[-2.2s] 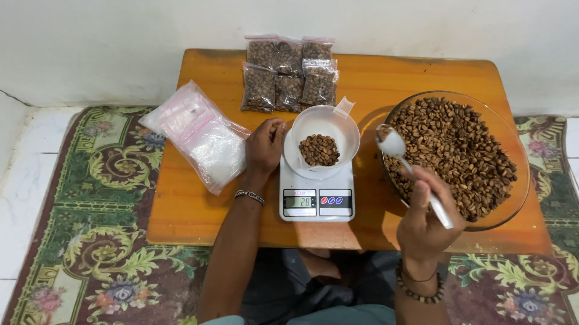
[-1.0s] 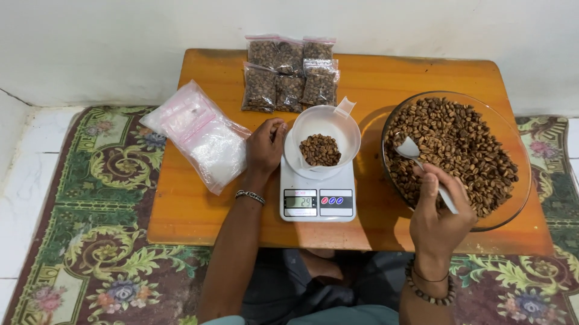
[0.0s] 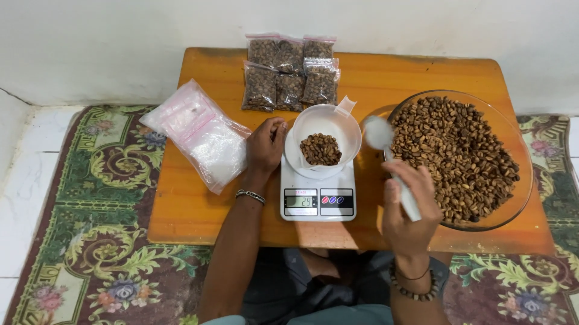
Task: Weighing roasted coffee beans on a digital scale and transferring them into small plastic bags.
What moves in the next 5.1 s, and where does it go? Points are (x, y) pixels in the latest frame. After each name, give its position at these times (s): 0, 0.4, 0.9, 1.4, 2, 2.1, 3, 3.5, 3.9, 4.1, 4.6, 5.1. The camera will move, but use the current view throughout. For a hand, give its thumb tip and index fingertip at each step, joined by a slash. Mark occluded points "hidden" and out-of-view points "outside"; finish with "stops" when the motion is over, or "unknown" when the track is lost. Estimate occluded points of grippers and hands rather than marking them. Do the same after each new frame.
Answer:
metal spoon: (391, 164) (412, 163) (425, 167) (370, 175) (430, 164) (416, 168) (392, 170) (418, 165) (414, 169) (425, 171) (381, 175) (371, 177)
right hand: (392, 176)/(386, 164) (415, 169)/(409, 161) (440, 173)/(428, 162) (372, 186)/(364, 174) (434, 170)/(424, 161) (424, 173)/(414, 165) (401, 181)/(392, 173) (415, 176)/(410, 165) (426, 174)/(412, 168) (441, 175)/(425, 167) (388, 182)/(378, 176) (377, 185)/(366, 177)

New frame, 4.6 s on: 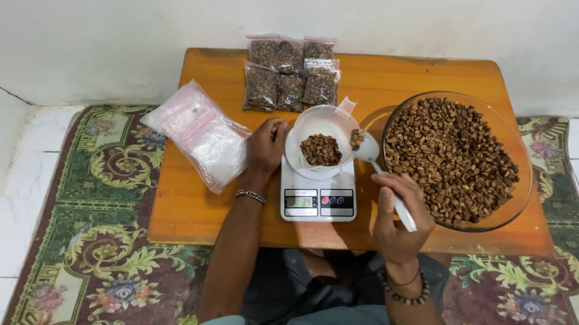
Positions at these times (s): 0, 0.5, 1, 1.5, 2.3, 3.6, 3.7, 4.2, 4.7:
metal spoon: (381, 175) (370, 178) (384, 174) (463, 157) (463, 177) (443, 176) (443, 176) (444, 177) (448, 184)
small clear zip bag: hidden hidden hidden hidden hidden hidden hidden (243, 167) (257, 191)
left hand: (286, 124)/(285, 123) (285, 124)/(284, 123) (280, 121)/(281, 116) (272, 125)/(268, 112) (263, 128)/(255, 115) (242, 172)/(235, 175) (247, 172)/(238, 175) (238, 172)/(231, 169) (234, 188)/(231, 179)
right hand: (388, 183)/(378, 176) (377, 185)/(366, 177) (385, 186)/(377, 176) (456, 164)/(459, 160) (482, 177)/(464, 174) (456, 168)/(433, 173) (456, 168)/(433, 173) (455, 168)/(432, 175) (505, 234)/(542, 231)

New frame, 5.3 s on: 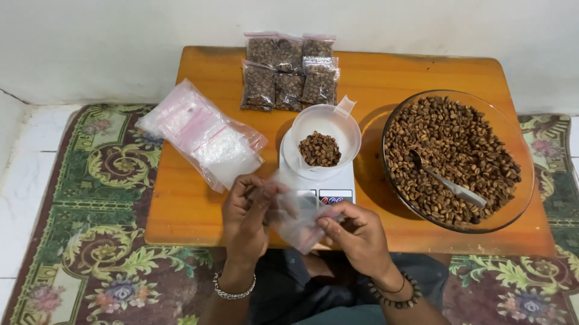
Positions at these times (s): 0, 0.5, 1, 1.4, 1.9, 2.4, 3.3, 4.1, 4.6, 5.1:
translucent plastic measuring cup: (326, 137) (326, 137) (326, 137) (326, 137) (326, 137) (326, 137) (326, 137) (327, 135) (344, 137) (343, 131)
small clear zip bag: (300, 218) (315, 219) (319, 219) (321, 218) (327, 219) (335, 245) (338, 199) (319, 193) (325, 196) (328, 197)
small clear zip bag: hidden (270, 186) (261, 185) (263, 177) stops
left hand: (268, 193)/(265, 187) (259, 175)/(260, 168) (241, 161)/(229, 142) (268, 181)/(261, 170) (270, 171)/(266, 156) (336, 239)/(330, 234) (334, 204)/(332, 204) (309, 195)/(307, 193) (313, 190)/(311, 187) (318, 190)/(316, 186)
right hand: (323, 226)/(319, 223) (331, 222)/(338, 228) (343, 223)/(350, 231) (345, 223)/(352, 230) (352, 222)/(356, 228) (349, 236)/(354, 238) (354, 194)/(352, 199) (348, 151)/(346, 138) (378, 155)/(386, 119) (378, 154)/(388, 121)

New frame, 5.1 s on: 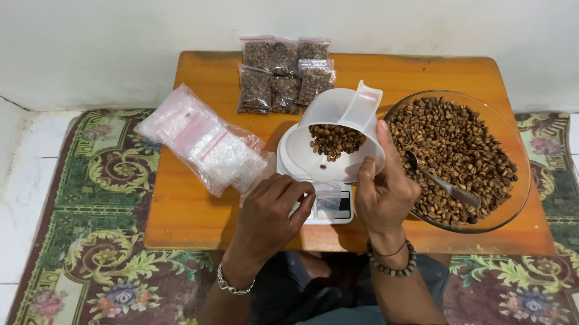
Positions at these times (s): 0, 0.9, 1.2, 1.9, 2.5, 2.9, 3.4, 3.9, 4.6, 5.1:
translucent plastic measuring cup: (337, 134) (340, 132) (342, 132) (342, 133) (340, 133) (340, 133) (340, 136) (340, 162) (358, 123) (328, 143)
small clear zip bag: (325, 199) (327, 197) (328, 196) (328, 195) (329, 193) (330, 191) (329, 191) (321, 189) (309, 187) (306, 184)
left hand: (314, 192)/(312, 189) (313, 188)/(313, 187) (314, 189)/(314, 186) (316, 188)/(316, 186) (318, 188)/(316, 185) (318, 188)/(317, 184) (317, 188)/(317, 183) (312, 185)/(306, 182) (303, 195)/(304, 194) (304, 195)/(299, 194)
right hand: (374, 156)/(383, 122) (380, 160)/(386, 130) (379, 160)/(389, 130) (379, 163)/(389, 138) (379, 165)/(387, 139) (376, 167)/(387, 139) (376, 169)/(389, 143) (367, 220)/(391, 167) (380, 147)/(410, 114) (348, 156)/(366, 129)

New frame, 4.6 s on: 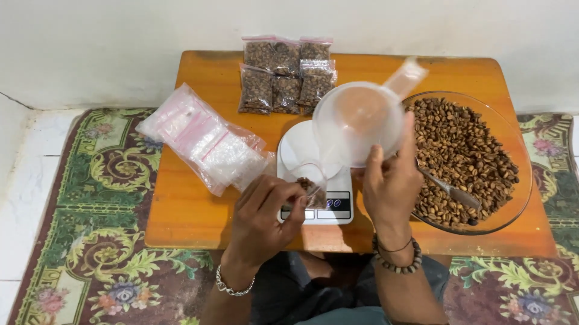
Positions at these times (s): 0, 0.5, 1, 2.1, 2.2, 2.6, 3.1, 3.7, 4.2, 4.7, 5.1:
translucent plastic measuring cup: (358, 123) (328, 142) stops
small clear zip bag: (308, 186) (306, 183) (311, 184) (327, 204) (325, 208) (324, 214) (329, 214) (323, 209) (322, 208) (323, 211) (321, 213)
left hand: (302, 194)/(304, 194) (303, 195)/(299, 193) (308, 197)/(304, 196) (325, 211)/(318, 184) (329, 216)/(322, 192) (325, 213)/(321, 203) (327, 210)/(322, 200) (317, 207)/(315, 198) (322, 206)/(317, 200) (323, 210)/(319, 204) (326, 215)/(322, 206)
right hand: (381, 147)/(411, 113) (348, 156)/(366, 129) (325, 192)/(327, 158) (351, 195)/(350, 190) (344, 199)/(345, 195) (334, 209)/(335, 202) (338, 205)/(340, 200) (342, 199)/(341, 195) (327, 205)/(329, 201) (337, 207)/(338, 202) (334, 209)/(337, 203)

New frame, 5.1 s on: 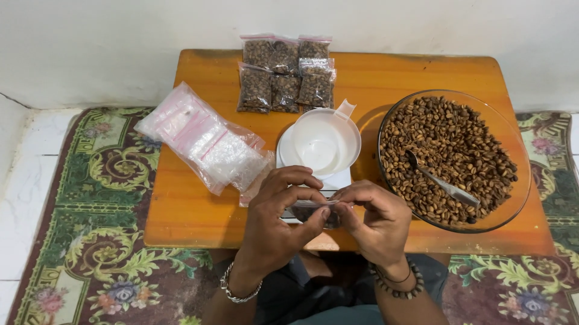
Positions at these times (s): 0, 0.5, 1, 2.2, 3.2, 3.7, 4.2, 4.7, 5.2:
small clear zip bag: (321, 213) (322, 214) (325, 215) (329, 213) (342, 214) (339, 216) (337, 216) (334, 217) (329, 221)
left hand: (326, 216)/(322, 206) (328, 214)/(323, 208) (326, 215)/(323, 210) (323, 214)/(321, 208) (316, 209)/(312, 205) (327, 215)/(325, 207) (331, 218)/(330, 209) (327, 215)/(325, 209) (336, 221)/(333, 212)
right hand: (335, 209)/(338, 203) (332, 211)/(337, 208) (337, 210)/(342, 205) (340, 212)/(345, 205) (354, 206)/(357, 202) (354, 213)/(356, 207) (338, 215)/(339, 208) (340, 214)/(340, 206) (340, 215)/(341, 212)

